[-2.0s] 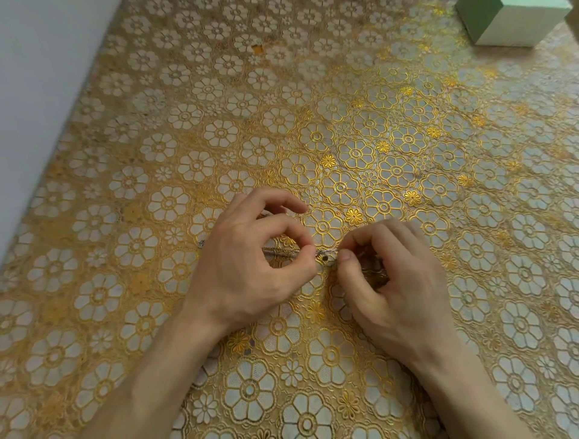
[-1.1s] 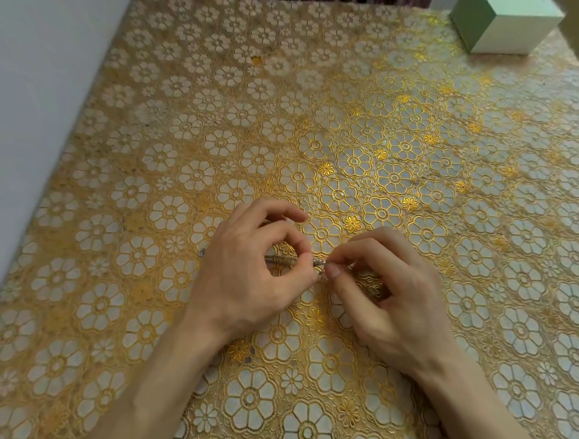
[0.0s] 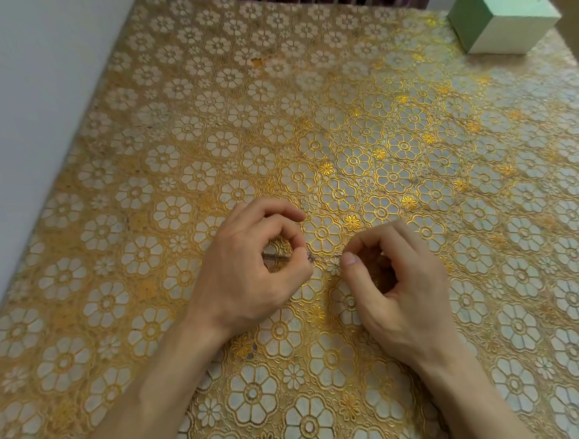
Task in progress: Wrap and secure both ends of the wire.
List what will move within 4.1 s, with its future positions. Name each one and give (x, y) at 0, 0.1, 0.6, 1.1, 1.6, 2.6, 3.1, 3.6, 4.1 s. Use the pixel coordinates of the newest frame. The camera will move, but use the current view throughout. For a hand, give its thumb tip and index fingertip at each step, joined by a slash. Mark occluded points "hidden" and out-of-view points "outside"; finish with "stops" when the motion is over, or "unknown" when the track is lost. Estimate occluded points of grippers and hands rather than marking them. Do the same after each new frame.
thin silver wire chain with charms: (315, 259) (315, 259) (314, 258) (311, 258) (324, 257) (310, 263) (321, 258) (323, 251) (339, 242)
left hand: (307, 247)/(304, 250) (308, 247)/(305, 250) (311, 245)/(309, 250) (305, 247)/(303, 251) (295, 244)/(293, 249) (306, 252)/(306, 254) (302, 246)/(299, 249) (298, 244)/(294, 246) (281, 230)/(277, 236)
right hand: (345, 255)/(348, 255) (335, 260)/(338, 249) (324, 258)/(320, 253) (341, 256)/(339, 259) (375, 241)/(373, 247) (317, 262)/(312, 252) (343, 251)/(341, 250) (361, 246)/(356, 249) (401, 231)/(388, 238)

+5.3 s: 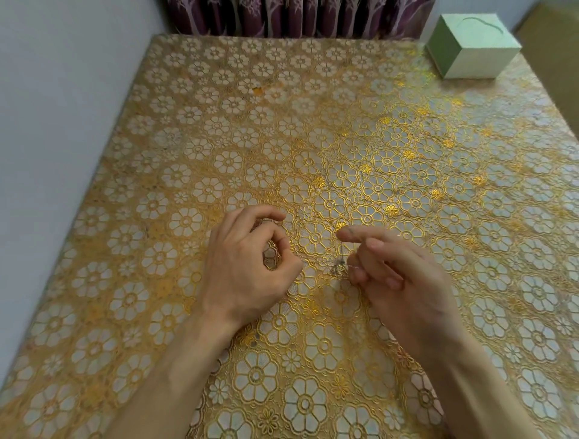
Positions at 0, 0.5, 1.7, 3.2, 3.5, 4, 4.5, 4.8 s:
thin silver wire chain with charms: (338, 266) (341, 258) (348, 255) (332, 301) (299, 299) (296, 386) (291, 392) (278, 391)
left hand: (293, 250)/(287, 251) (294, 250)/(286, 251) (291, 249)/(281, 252) (281, 263)/(270, 270) (261, 300)/(249, 309) (241, 418)/(230, 409) (235, 424)/(227, 411) (234, 417)/(226, 412)
right hand: (365, 243)/(336, 238) (401, 229)/(393, 252) (380, 227)/(359, 232) (392, 271)/(371, 281) (433, 362)/(447, 388) outside (318, 387)/(335, 373) (270, 357)/(299, 360)

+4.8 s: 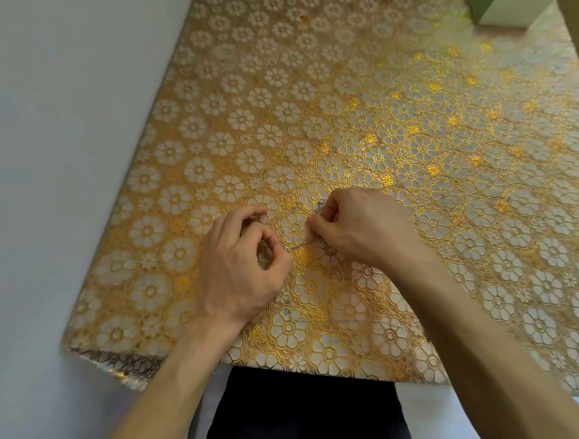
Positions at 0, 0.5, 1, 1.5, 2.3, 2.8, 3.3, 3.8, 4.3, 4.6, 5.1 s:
thin silver wire chain with charms: (311, 236) (327, 220) (365, 226) (368, 230) (364, 190) stops
left hand: (279, 247)/(273, 246) (287, 243)/(280, 246) (327, 251)/(317, 254) (374, 213)/(372, 211) (367, 176)/(366, 176) (368, 178)/(367, 179) (365, 177)/(369, 171) (365, 179)/(366, 174) (361, 181)/(361, 178) stops
right hand: (308, 212)/(328, 222) (359, 203)/(344, 218) (402, 206)/(398, 211) (397, 187)/(400, 184) (392, 162)/(399, 158) (382, 182)/(385, 178) (372, 184)/(370, 182) stops

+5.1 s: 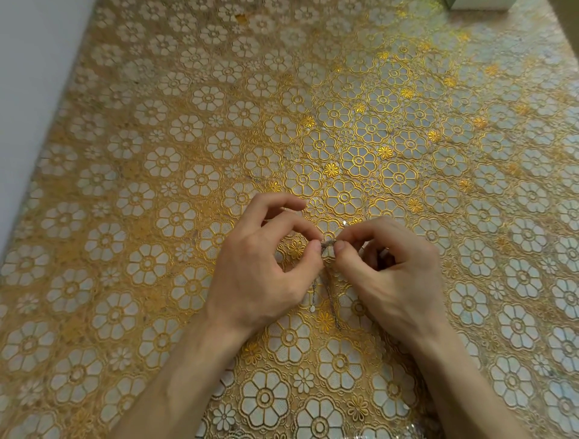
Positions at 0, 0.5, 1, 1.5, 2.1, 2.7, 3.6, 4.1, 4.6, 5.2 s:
thin silver wire chain with charms: (326, 256) (329, 261) (329, 258) (330, 260) (328, 264) (320, 257) (289, 270) (257, 352) (301, 400) (290, 394)
left hand: (319, 240)/(316, 234) (325, 244)/(325, 237) (325, 242)/(323, 238) (327, 247)/(327, 237) (320, 241)/(319, 238) (308, 232)/(309, 232) (267, 236)/(281, 239) (233, 307)/(254, 319) (294, 408)/(290, 391) (275, 374)/(274, 376)
right hand: (337, 245)/(337, 245) (337, 245)/(336, 246) (336, 245)/(337, 247) (337, 245)/(337, 247) (336, 248)/(336, 251) (342, 247)/(342, 249) (340, 289)/(345, 296) (379, 354)/(381, 377) (382, 375)/(381, 402) (370, 397)/(372, 404)

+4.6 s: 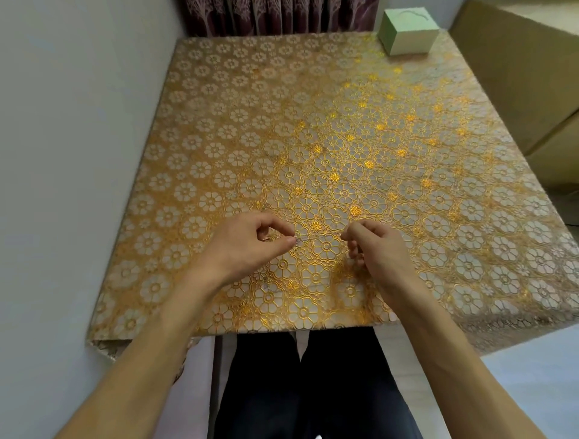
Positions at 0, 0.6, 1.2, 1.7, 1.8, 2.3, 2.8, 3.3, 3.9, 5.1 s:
thin silver wire chain with charms: (301, 241) (296, 240) (292, 238) (294, 239) (292, 238) (287, 236) (288, 240) (286, 239) (282, 235) (297, 221)
left hand: (297, 235)/(295, 233) (287, 223)/(287, 230) (290, 221)/(291, 233) (288, 215)/(287, 230) (289, 214)/(289, 227) (287, 216)/(287, 229) (287, 217)/(287, 231) (283, 217)/(287, 228) (279, 216)/(283, 226) (284, 191)/(280, 199)
right hand: (344, 232)/(343, 240) (338, 239)/(341, 249) (329, 236)/(338, 246) (304, 231)/(310, 235) (292, 235)/(296, 237) (291, 233)/(293, 235) (308, 222)/(307, 228) (313, 215)/(314, 220) (282, 233)/(286, 226) (314, 198)/(317, 195)

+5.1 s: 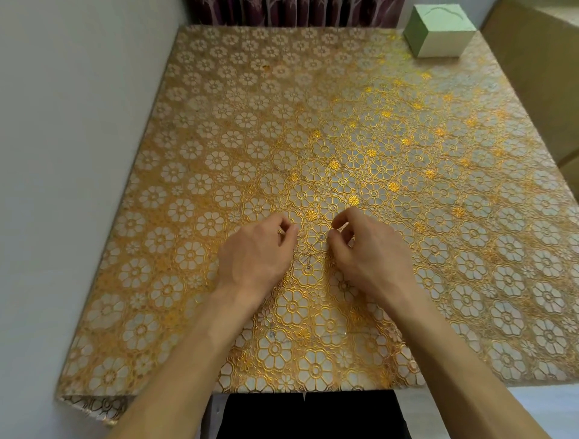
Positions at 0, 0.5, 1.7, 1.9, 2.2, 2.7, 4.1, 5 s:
thin silver wire chain with charms: (310, 253) (290, 247) (305, 253) (300, 261) (304, 266) (309, 276) (316, 278) (319, 272)
left hand: (298, 219)/(292, 227) (284, 228)/(291, 222) (294, 238)/(299, 220) (298, 235)/(302, 218) (295, 243)/(299, 228) (297, 242)/(315, 231) (303, 256)/(308, 234) (319, 257)/(315, 261)
right hand: (331, 228)/(334, 223) (304, 252)/(308, 245) (340, 235)/(335, 236) (345, 242)/(344, 233) (348, 258)/(347, 249) (329, 282)/(335, 285) (325, 270)/(325, 273) (327, 256)/(325, 259)

